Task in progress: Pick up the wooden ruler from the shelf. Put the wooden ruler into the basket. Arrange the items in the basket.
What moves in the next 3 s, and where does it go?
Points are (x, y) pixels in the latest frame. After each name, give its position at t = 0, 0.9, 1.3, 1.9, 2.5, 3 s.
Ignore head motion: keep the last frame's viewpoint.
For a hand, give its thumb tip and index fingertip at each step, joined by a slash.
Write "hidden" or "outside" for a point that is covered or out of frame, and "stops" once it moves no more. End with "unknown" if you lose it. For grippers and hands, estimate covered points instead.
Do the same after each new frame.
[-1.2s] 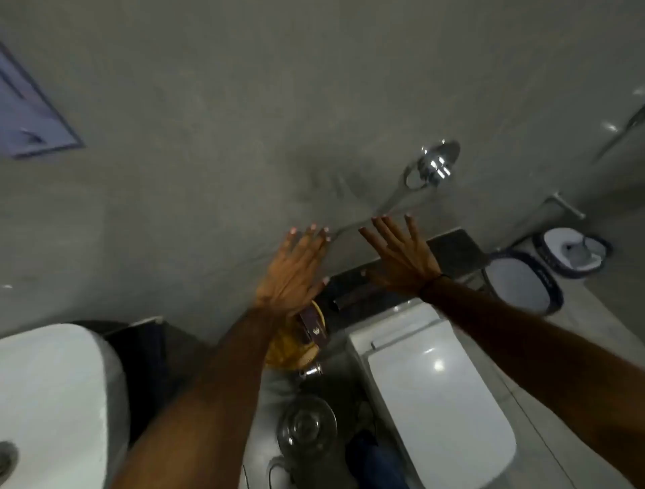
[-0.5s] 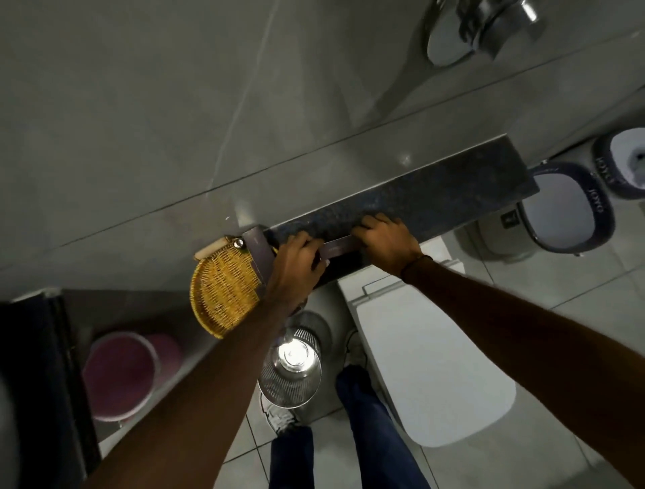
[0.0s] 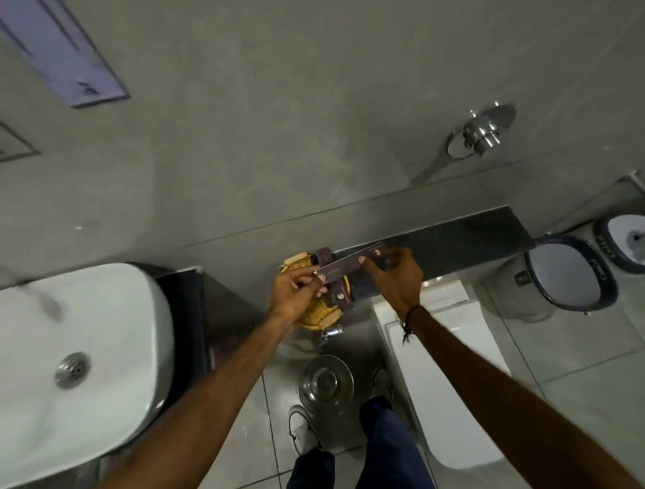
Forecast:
long brown cardboard box: (350, 263) (299, 207) (347, 154) (340, 336) (322, 391) (322, 391)
white toothbrush: hidden hidden (275, 242) (265, 275) (293, 317) (321, 286)
small toothpaste tube: hidden hidden (257, 275) (244, 302) (266, 313) (283, 300)
left hand: (323, 280)/(321, 270) (252, 264)/(269, 263) (238, 266)/(256, 279) (228, 288)/(231, 305) (256, 277)/(252, 302) (280, 283)/(279, 301)
right hand: (361, 260)/(380, 257) (243, 245)/(269, 231) (301, 182)/(323, 169) (321, 348)/(326, 335) (298, 307)/(300, 311) (332, 299)/(336, 297)

